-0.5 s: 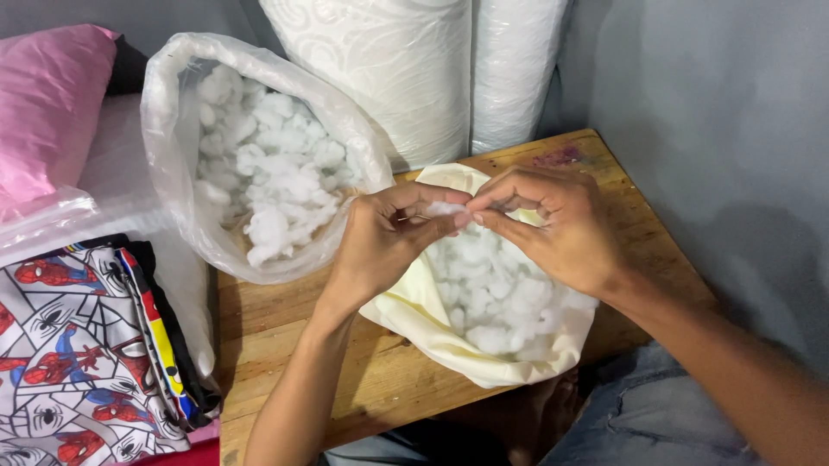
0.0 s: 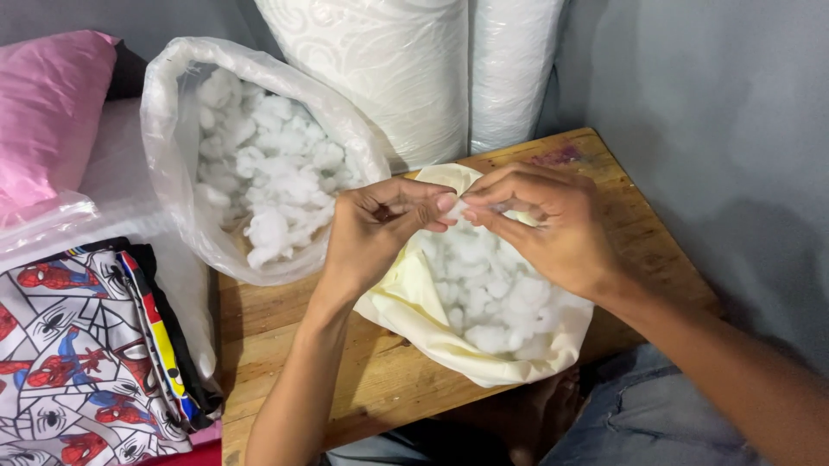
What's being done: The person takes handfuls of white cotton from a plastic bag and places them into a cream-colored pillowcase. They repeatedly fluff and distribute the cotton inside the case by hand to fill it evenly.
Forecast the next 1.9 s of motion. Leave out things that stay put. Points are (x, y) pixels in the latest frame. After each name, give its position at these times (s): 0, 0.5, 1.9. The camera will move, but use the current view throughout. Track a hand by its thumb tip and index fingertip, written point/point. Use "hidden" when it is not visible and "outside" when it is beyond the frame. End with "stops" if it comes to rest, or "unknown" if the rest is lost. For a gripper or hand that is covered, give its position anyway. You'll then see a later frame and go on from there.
cream pillowcase with cotton filling: (478, 287) (478, 287) (455, 273)
left hand: (449, 202)/(450, 198) (452, 207)/(449, 193) (379, 186)/(367, 216)
right hand: (462, 218)/(469, 204) (470, 216)/(471, 200) (478, 248)/(509, 242)

